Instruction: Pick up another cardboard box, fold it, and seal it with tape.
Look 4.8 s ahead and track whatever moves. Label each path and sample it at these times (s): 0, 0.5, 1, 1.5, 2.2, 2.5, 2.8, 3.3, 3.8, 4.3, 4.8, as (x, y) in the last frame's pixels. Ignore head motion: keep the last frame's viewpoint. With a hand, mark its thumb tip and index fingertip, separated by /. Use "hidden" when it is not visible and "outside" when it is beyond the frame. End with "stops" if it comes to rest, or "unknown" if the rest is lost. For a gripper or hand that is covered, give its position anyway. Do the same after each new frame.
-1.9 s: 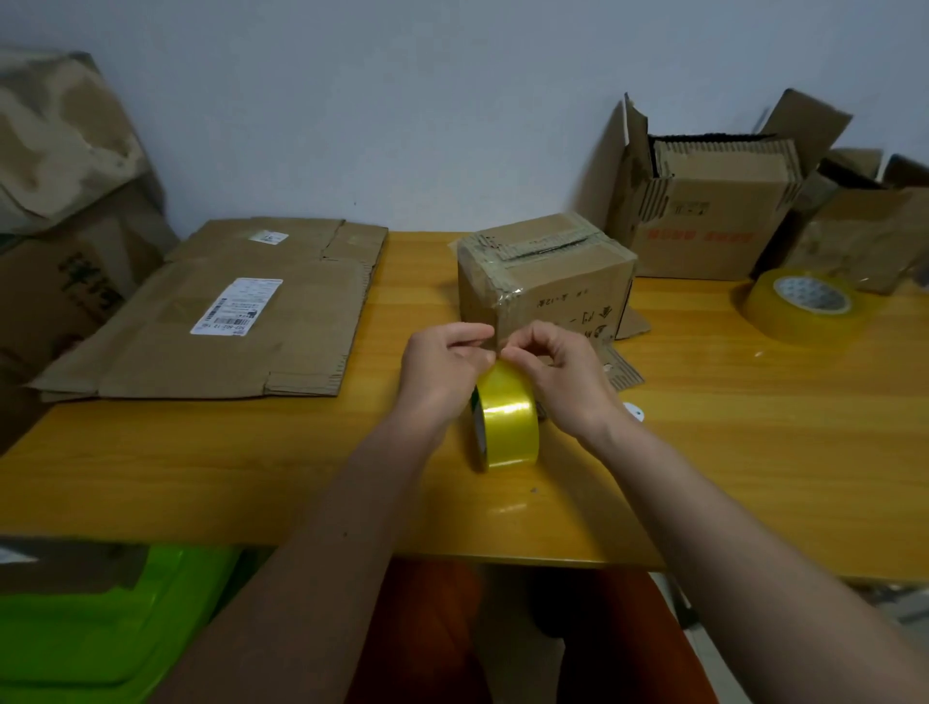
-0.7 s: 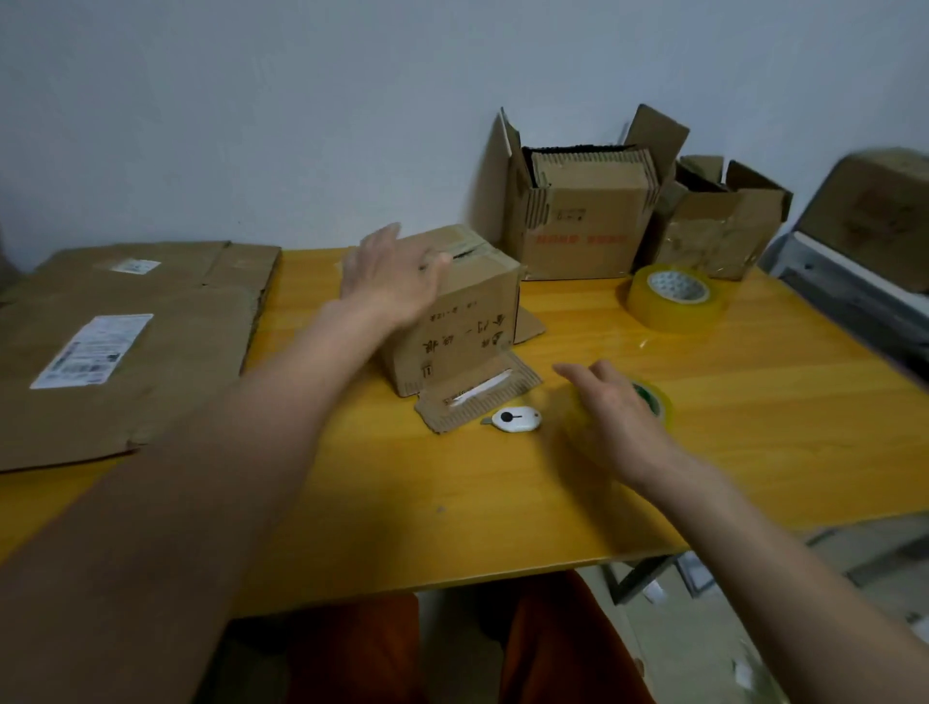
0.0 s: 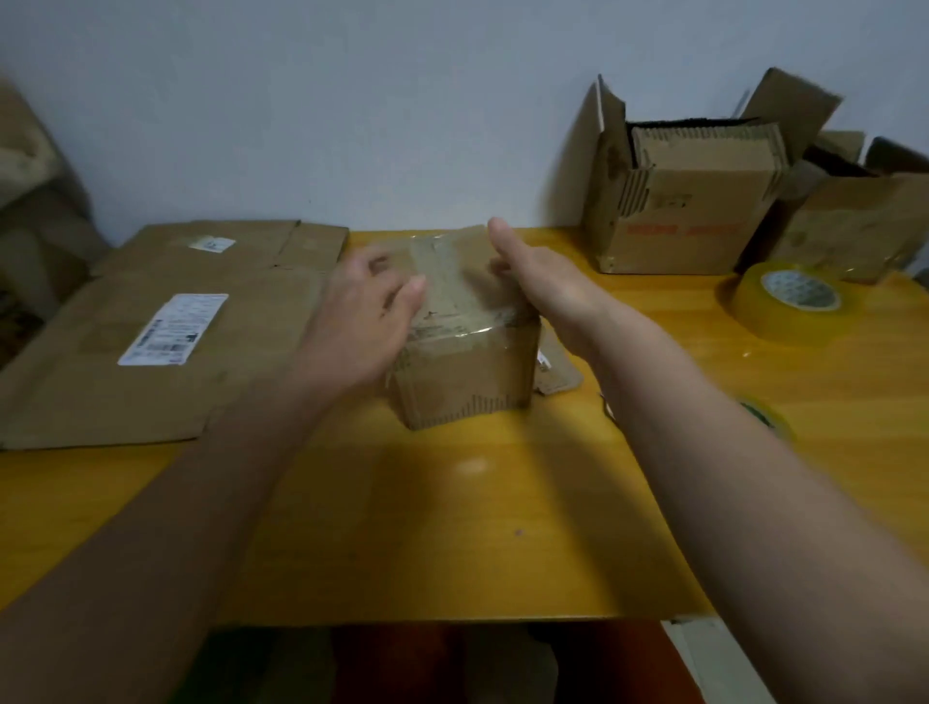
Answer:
small cardboard box with handwriting: (457, 327) (436, 322) (440, 326) (415, 323) (414, 313) (426, 306) (438, 300) (459, 302) (462, 337) (480, 333) (478, 330)
yellow tape roll with green core: (755, 428) (755, 428) (755, 428) (755, 428) (755, 428) (755, 428) (755, 428) (755, 428) (755, 428) (755, 428) (694, 429)
left hand: (417, 277)/(416, 285) (378, 306)/(422, 303) (361, 295)/(408, 285) (367, 326)/(392, 292) (388, 308)/(409, 313) (441, 310)/(414, 318) (408, 287)/(424, 284) (455, 306)/(488, 246) (541, 326)/(531, 292) (483, 326)/(508, 296) (565, 427)/(573, 379)
right hand: (489, 221)/(481, 263) (462, 301)/(457, 288) (412, 343)/(435, 264) (392, 340)/(407, 280) (407, 384)/(410, 286) (478, 262)/(485, 236) (503, 274)/(498, 255) (597, 412)/(573, 404) (548, 308)/(555, 240) (573, 365)/(586, 323) (703, 459)/(682, 452)

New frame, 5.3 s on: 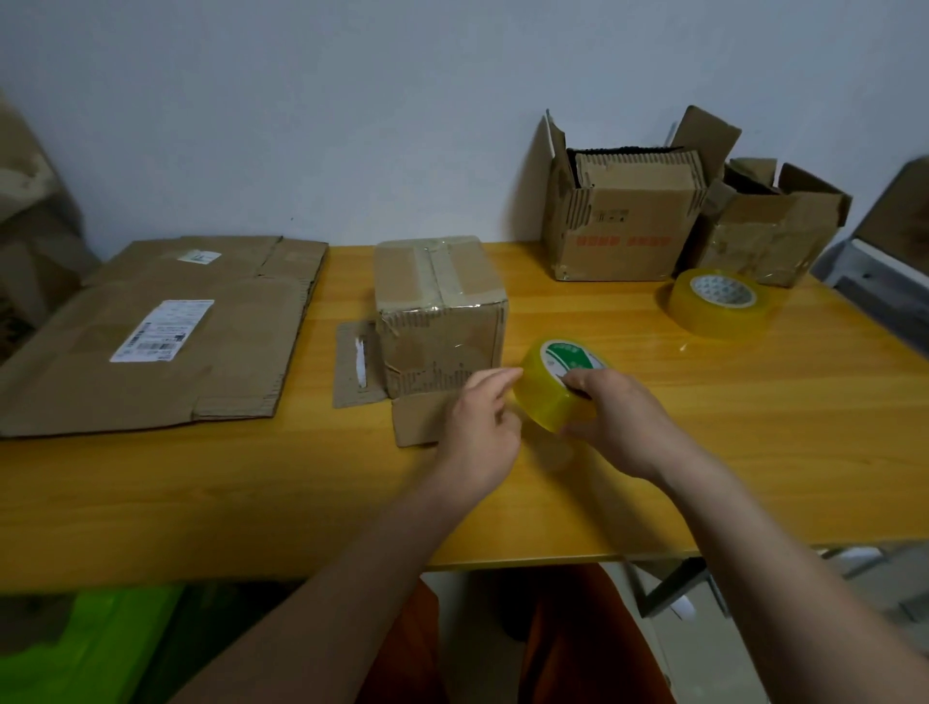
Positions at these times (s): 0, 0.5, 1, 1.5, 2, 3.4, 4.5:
yellow tape roll with green core: (560, 385) (528, 383) (512, 357) (505, 393) (497, 401) (495, 384) (504, 381)
left hand: (498, 411)/(517, 364) (492, 401)/(480, 360) (507, 401)/(496, 354) (497, 388)/(478, 340) (507, 413)/(495, 374) (454, 356)/(458, 353) (439, 337)/(441, 332)
right hand: (556, 426)/(550, 368) (514, 420)/(525, 392) (523, 339)/(507, 366) (517, 394)/(520, 334) (512, 388)/(511, 378) (466, 412)/(487, 397) (509, 421)/(513, 357)

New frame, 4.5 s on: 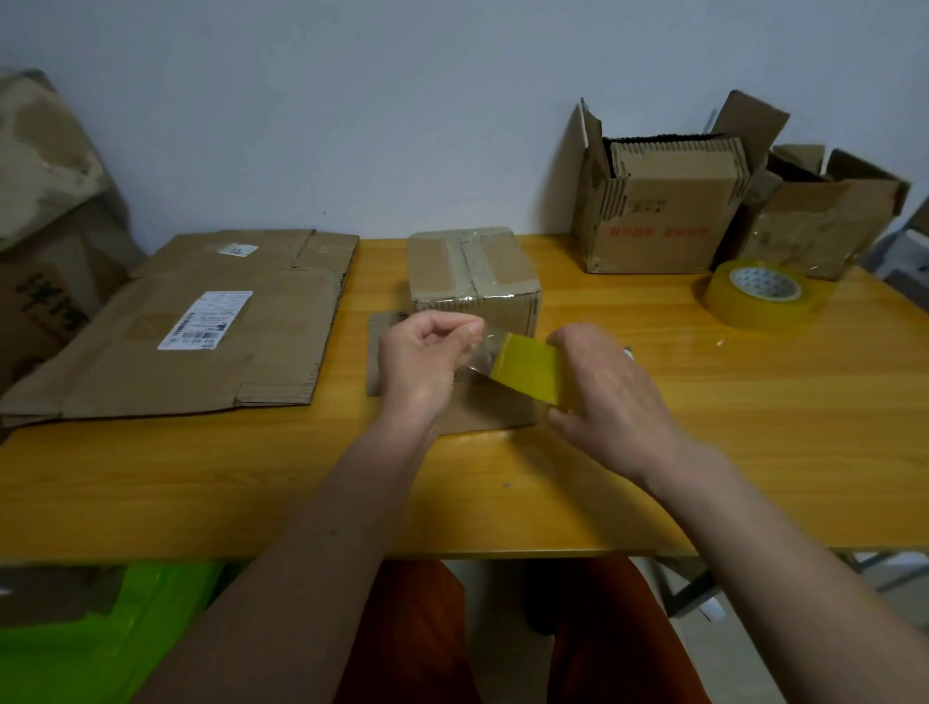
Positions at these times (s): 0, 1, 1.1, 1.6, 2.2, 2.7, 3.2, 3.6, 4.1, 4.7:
small cardboard box with handwriting: (473, 305) (473, 305) (473, 305) (473, 305) (473, 305) (473, 305) (451, 300) (504, 292) (524, 291) (529, 291)
yellow tape roll with green core: (540, 372) (600, 304) (597, 316) (612, 307) (613, 278) (588, 304) (551, 327) (482, 361) stops
small white box cutter: (627, 354) (627, 354) (627, 354) (627, 354) (627, 354) (627, 354) (620, 358) (615, 360) (610, 363) (524, 275)
left hand: (477, 327)/(479, 322) (439, 317)/(433, 312) (439, 317)/(433, 310) (405, 319)/(400, 312) (397, 284)/(392, 278) (410, 316)/(392, 326) (433, 277)/(417, 308) (499, 298)/(470, 267) (499, 302)/(494, 268) (499, 297)/(498, 255)
right hand: (545, 412)/(549, 348) (623, 317)/(634, 272) (621, 326)/(619, 286) (648, 322)/(640, 255) (652, 280)/(650, 223) (619, 308)/(616, 258) (566, 330)/(571, 305) (563, 321)/(544, 348) (602, 361)/(620, 347) (519, 272)/(520, 277)

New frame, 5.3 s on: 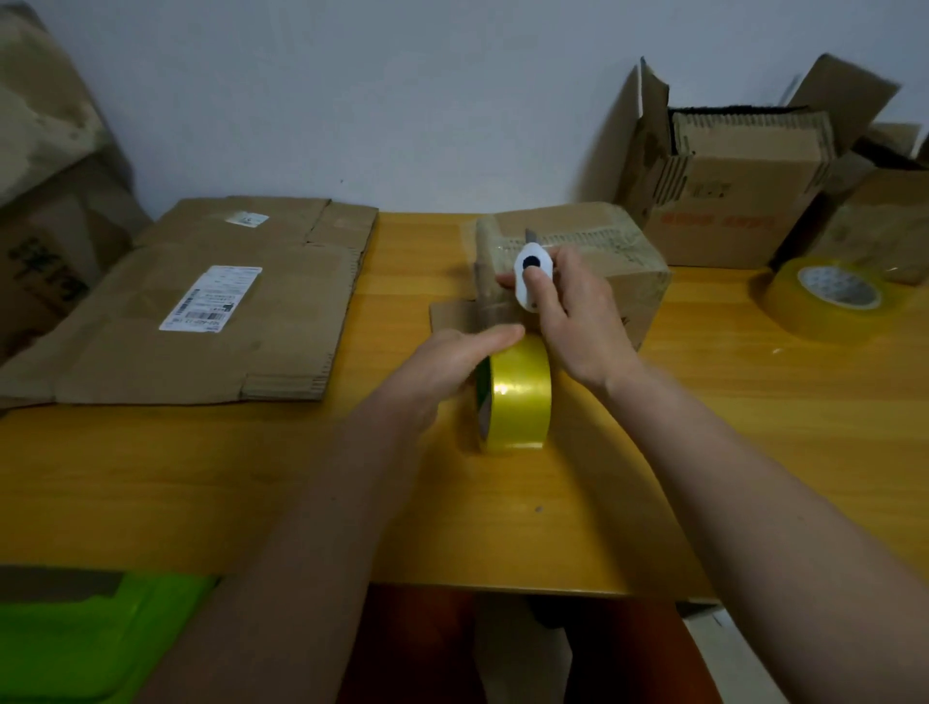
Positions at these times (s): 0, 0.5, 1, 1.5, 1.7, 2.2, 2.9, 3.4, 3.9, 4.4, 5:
small cardboard box with handwriting: (569, 283) (569, 283) (569, 283) (569, 283) (569, 283) (569, 283) (569, 283) (569, 283) (569, 283) (565, 292) (507, 281)
yellow tape roll with green core: (514, 392) (499, 410) (499, 411) (500, 408) (497, 410) (502, 410) (503, 414) (504, 431) (503, 441) (693, 465) (671, 425)
small white box cutter: (533, 274) (527, 271) (517, 304) (536, 309) (538, 308) (569, 394) (571, 383) stops
left hand: (532, 333)/(515, 354) (511, 331)/(490, 288) (511, 336)/(471, 276) (501, 328)/(449, 289) (494, 325)/(450, 294) (495, 332)/(446, 288) (488, 342)/(439, 299) (491, 351)/(490, 321) (491, 348)/(498, 351) (539, 226)/(530, 226) (471, 239)/(453, 267)
right hand: (528, 262)/(530, 271) (519, 265)/(526, 272) (520, 307)/(511, 283) (544, 310)/(536, 289) (541, 311)/(534, 291) (576, 386)/(579, 374) (503, 290)/(488, 261) (501, 337)/(499, 346) (480, 395)/(527, 357) (611, 448)/(614, 370) (579, 242)/(582, 244)

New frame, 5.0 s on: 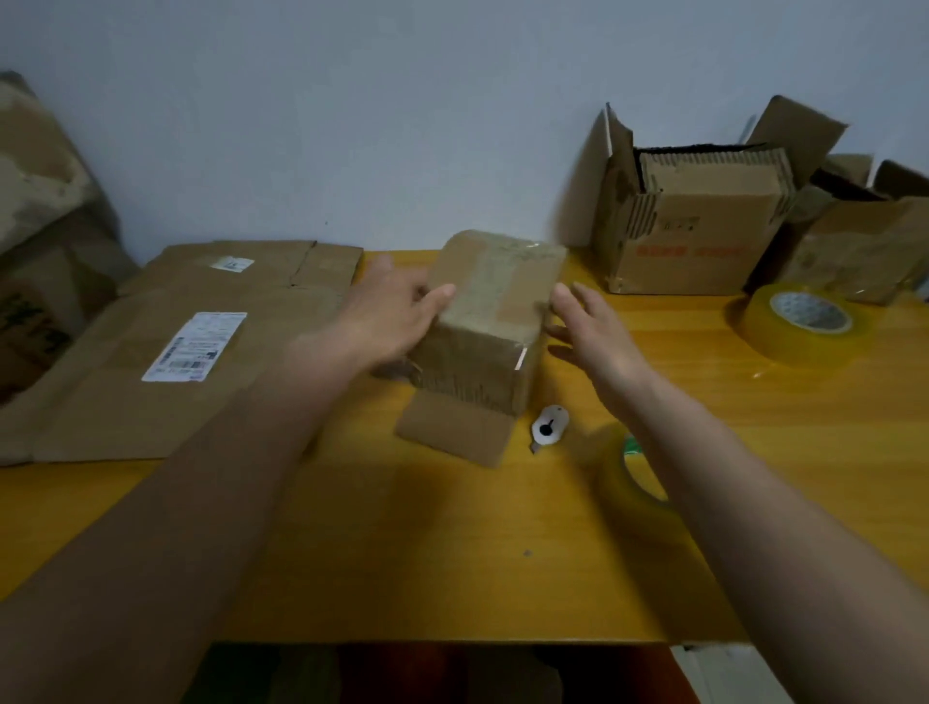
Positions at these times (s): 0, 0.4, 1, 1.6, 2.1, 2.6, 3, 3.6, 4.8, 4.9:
small cardboard box with handwriting: (486, 322) (451, 331) (443, 325) (452, 332) (449, 336) (454, 333) (452, 326) (465, 320) (448, 347) (447, 346)
left hand: (448, 284)/(432, 310) (421, 309)/(443, 304) (457, 350)/(445, 306) (456, 412)/(431, 315) (371, 375)/(409, 295) (376, 348)/(408, 308) (457, 326)/(424, 315) (447, 308)/(419, 274) (387, 320)/(327, 283) (451, 308)/(409, 244)
right hand: (552, 284)/(557, 284) (509, 242)/(482, 266) (510, 275)/(497, 277) (433, 351)/(459, 293) (406, 363)/(436, 298) (394, 344)/(442, 313) (461, 335)/(450, 303) (545, 281)/(525, 286) (515, 352)/(522, 335) (522, 356)/(538, 335)

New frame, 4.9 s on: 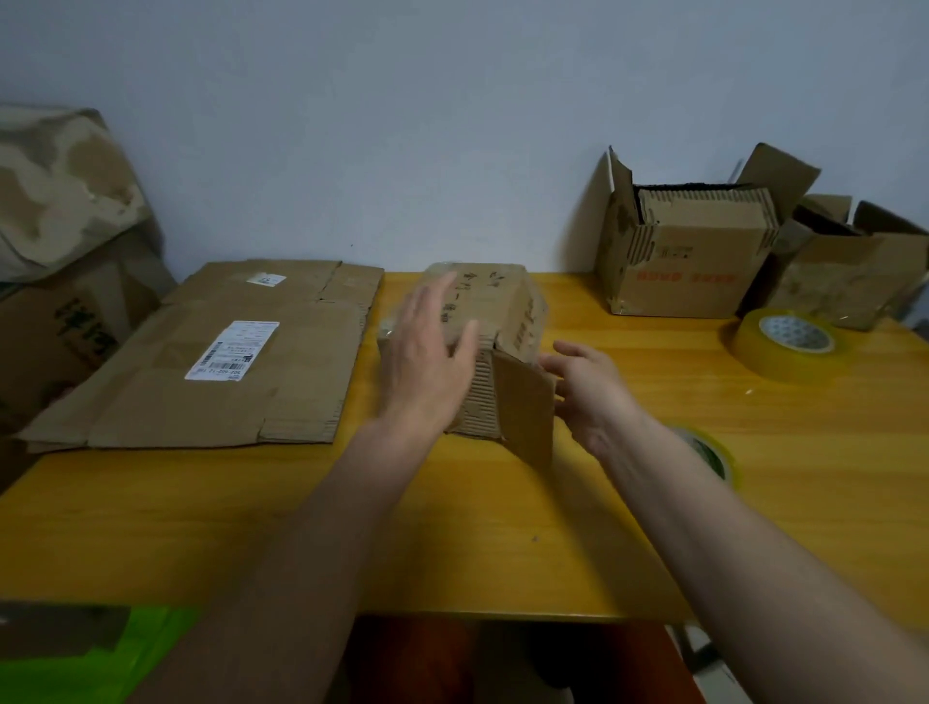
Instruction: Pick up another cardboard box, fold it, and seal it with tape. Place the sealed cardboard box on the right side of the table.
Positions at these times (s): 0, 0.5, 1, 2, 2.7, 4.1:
small cardboard box with handwriting: (467, 351) (442, 343) (472, 342) (526, 300) (561, 268) (564, 260)
larger cardboard box with white shipping labels: (232, 351) (232, 351) (232, 351) hidden hidden (313, 374)
left hand: (475, 315)/(441, 260) (480, 307)/(465, 312) (392, 314)/(406, 323) (531, 280)/(477, 265) (527, 271)/(500, 253) (379, 421)/(375, 375)
right hand: (534, 361)/(548, 345) (571, 312)/(553, 313) (511, 320)/(553, 308) (555, 267)/(576, 251) (598, 254)/(613, 274) (423, 306)/(374, 336)

